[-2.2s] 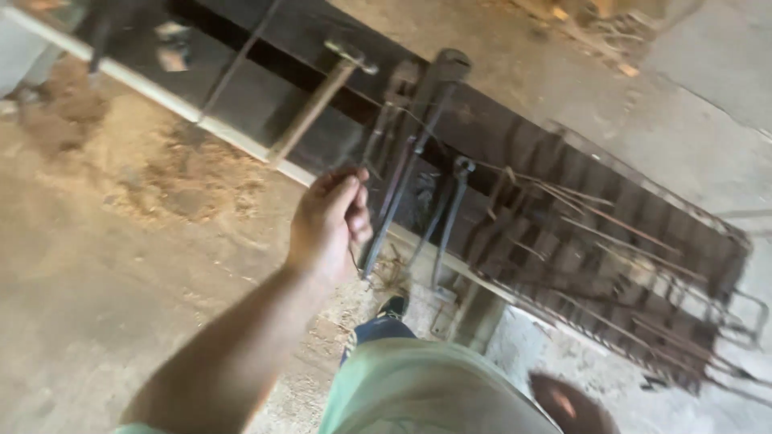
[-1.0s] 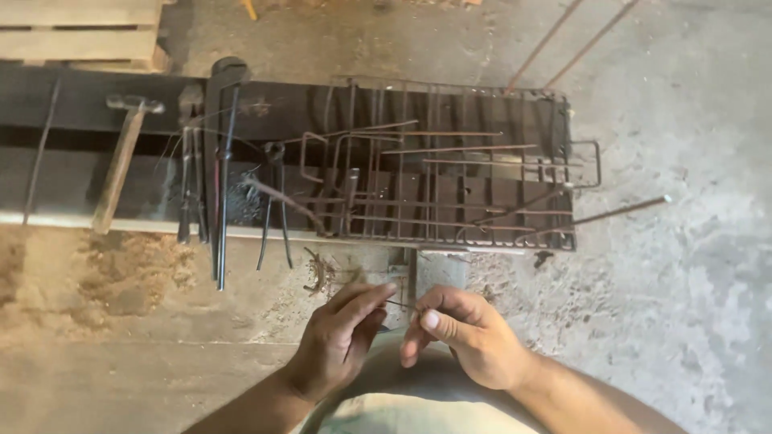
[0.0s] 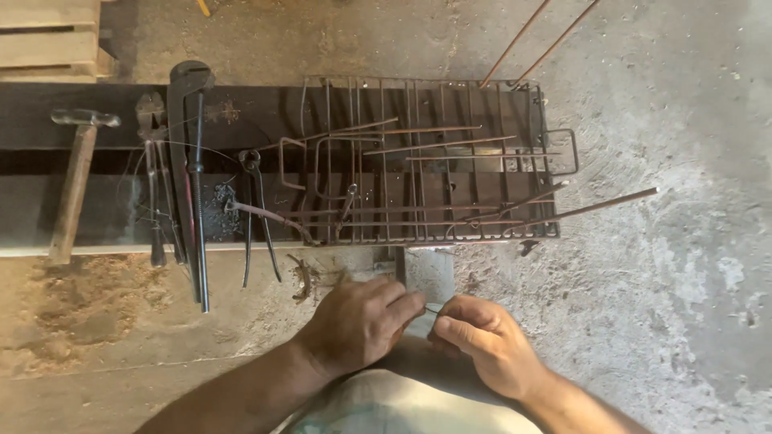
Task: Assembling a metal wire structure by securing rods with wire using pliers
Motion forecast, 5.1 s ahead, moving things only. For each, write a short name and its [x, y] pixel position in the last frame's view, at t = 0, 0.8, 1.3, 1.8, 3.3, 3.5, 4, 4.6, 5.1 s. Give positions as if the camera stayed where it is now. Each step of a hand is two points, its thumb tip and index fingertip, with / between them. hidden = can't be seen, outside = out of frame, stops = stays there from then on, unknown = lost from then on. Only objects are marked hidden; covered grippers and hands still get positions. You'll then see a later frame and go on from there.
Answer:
short thin tie wire: [431, 310] [421, 334] [420, 276] [422, 318] [432, 346] [428, 338] [420, 329] [431, 322] [439, 319]
left hand: [414, 312]/[422, 298] [413, 346]/[416, 368] [377, 283]/[394, 282] [394, 340]/[404, 358] [384, 349]/[392, 359] [379, 349]/[389, 355] [381, 336]/[390, 336] [414, 323]/[419, 333] [424, 324]/[423, 332]
right hand: [438, 321]/[442, 343] [433, 333]/[428, 329] [471, 298]/[461, 286] [474, 295]/[467, 288] [470, 348]/[464, 339] [468, 334]/[467, 335] [450, 336]/[449, 317] [445, 328]/[446, 319] [449, 323]/[453, 315]

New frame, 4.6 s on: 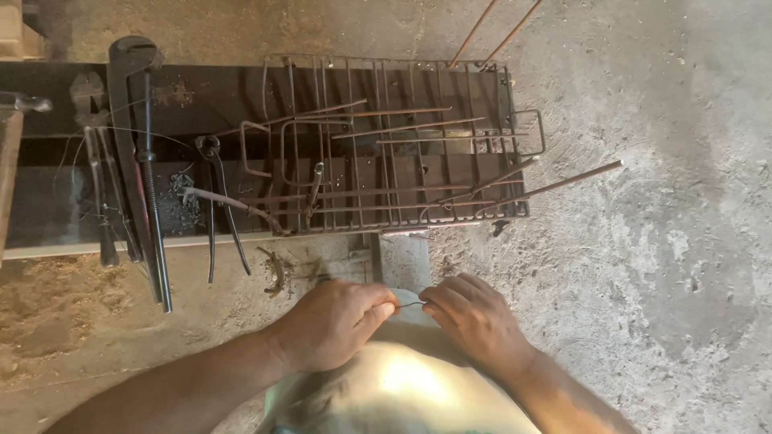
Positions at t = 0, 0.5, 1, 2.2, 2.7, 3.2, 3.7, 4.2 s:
short thin tie wire: [409, 304] [417, 300] [417, 311] [510, 276] [453, 291] [445, 281] [520, 269] [546, 260]
left hand: [392, 306]/[397, 315] [402, 306]/[401, 314] [391, 316]/[393, 323] [503, 284]/[496, 290] [448, 302]/[443, 296] [434, 276]/[428, 285] [507, 278]/[505, 273] [545, 269]/[540, 269]
right hand: [423, 308]/[424, 300] [427, 304]/[431, 296] [428, 320]/[421, 316] [527, 282]/[526, 273] [461, 294]/[464, 297] [452, 287]/[463, 301] [535, 268]/[536, 274] [548, 267]/[571, 263]

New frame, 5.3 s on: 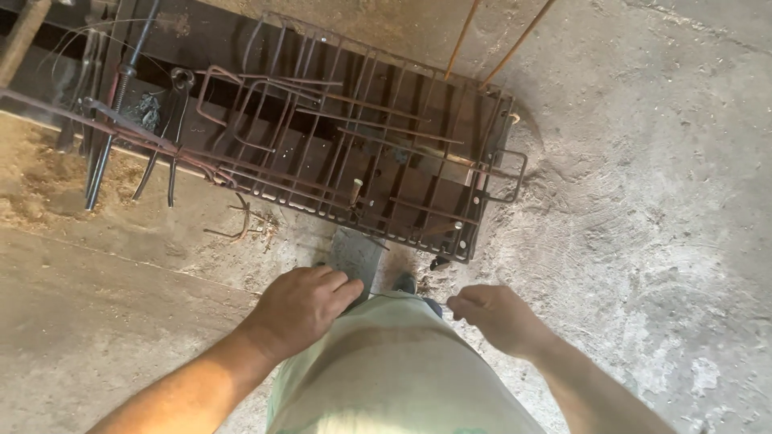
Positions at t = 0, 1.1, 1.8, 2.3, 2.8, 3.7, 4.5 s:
short thin tie wire: [404, 297] [397, 299] [347, 294] [335, 292] [342, 292] [311, 297] [393, 314]
left hand: [335, 295]/[353, 290] [356, 303]/[369, 290] [310, 311]/[324, 307] [298, 320]/[308, 327] [304, 315]/[316, 318] [283, 322]/[291, 325] [372, 356]/[376, 339]
right hand: [453, 299]/[454, 321] [432, 309]/[426, 299] [457, 222]/[449, 214] [443, 224]/[451, 227] [465, 221]/[452, 218] [434, 240]/[418, 230] [449, 251]/[435, 239]

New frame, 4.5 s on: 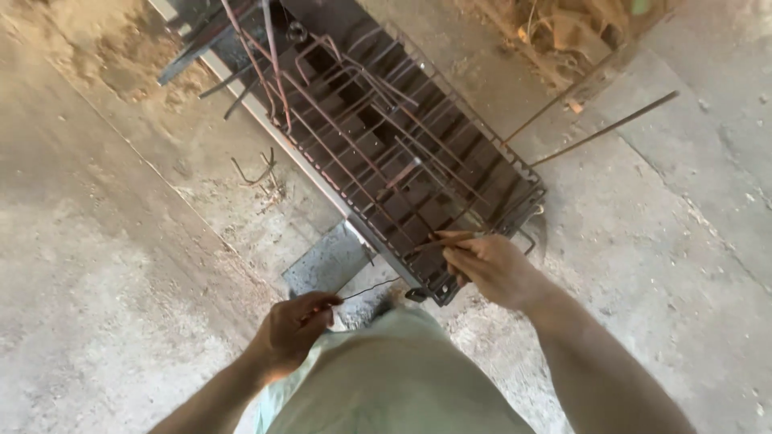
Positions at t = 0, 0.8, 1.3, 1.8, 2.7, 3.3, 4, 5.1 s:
short thin tie wire: [365, 291] [391, 284] [405, 281] [416, 273] [416, 262] [419, 263] [413, 256] [415, 258]
rusty metal rod cage: [404, 154] [380, 161] [370, 158] stops
left hand: [329, 315]/[339, 304] [382, 303]/[392, 301] [393, 290]/[404, 286] [402, 282]/[411, 275] [405, 274]/[413, 266] stops
right hand: [446, 255]/[436, 244] [436, 259]/[426, 237] [433, 262]/[430, 240] [441, 256]/[431, 250] [432, 258]/[428, 257] [437, 259]/[428, 242] [435, 257]/[427, 239] [428, 256]/[428, 241]

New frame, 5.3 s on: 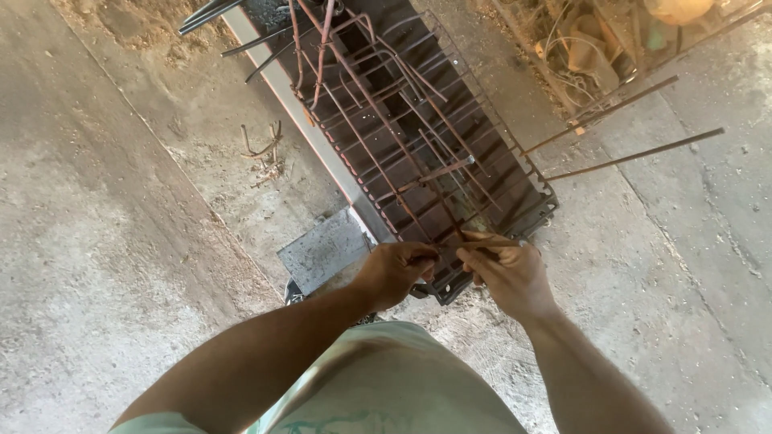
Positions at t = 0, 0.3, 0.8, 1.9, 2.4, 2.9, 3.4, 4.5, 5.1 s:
rusty metal rod cage: [416, 153] [416, 152] [412, 151] [470, 127] [450, 78] [456, 72] [449, 137] [412, 101] [436, 115]
left hand: [431, 263]/[441, 257] [427, 265]/[438, 257] [423, 267]/[434, 260] [513, 218]/[484, 242] [574, 159]/[554, 176] [566, 173]/[564, 167] [432, 220]/[443, 215] [436, 228]/[459, 218] [445, 256]/[435, 265]
right hand: [465, 254]/[466, 238] [463, 256]/[461, 242] [463, 256]/[457, 238] [469, 261]/[473, 261] [459, 252]/[466, 248] [472, 249]/[472, 241] [465, 256]/[458, 244] [457, 235]/[458, 232] [461, 245]/[468, 234]

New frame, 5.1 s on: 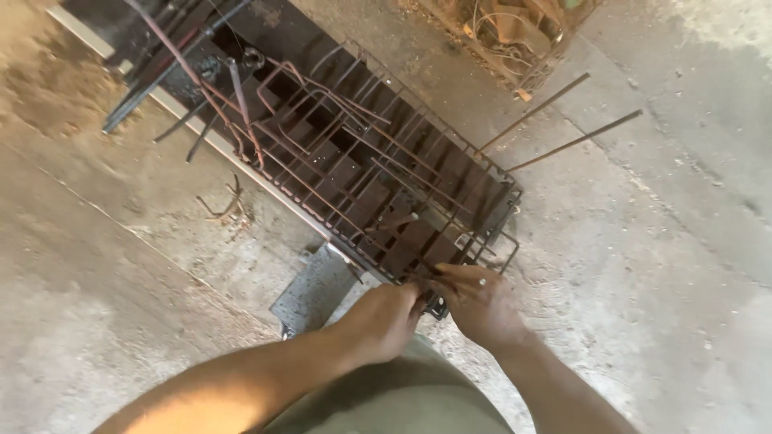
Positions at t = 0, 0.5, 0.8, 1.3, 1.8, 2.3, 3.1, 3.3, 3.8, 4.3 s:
short thin tie wire: [428, 293] [461, 322] [465, 322] [421, 317] [421, 343] [435, 337] [406, 336] [410, 335] [409, 316] [430, 309]
rusty metal rod cage: [378, 169] [419, 183] [423, 187] [410, 168] [444, 185] [453, 192] [428, 178] [430, 179] [417, 177] [431, 174]
left hand: [421, 306]/[415, 315] [459, 323]/[463, 344] [457, 327]/[457, 357] [457, 286]/[445, 267] [464, 288]/[476, 263] [468, 287]/[480, 270] [457, 283]/[447, 273] [456, 283]/[446, 274] [447, 285]/[434, 275] [456, 290]/[440, 279]
right hand: [435, 286]/[439, 273] [450, 292]/[434, 283] [451, 286]/[437, 283] [436, 288]/[442, 286] [458, 281]/[463, 287] [462, 284]/[460, 288] [446, 308]/[437, 296] [447, 316]/[441, 298] [415, 307]/[427, 285] [438, 311]/[435, 295]

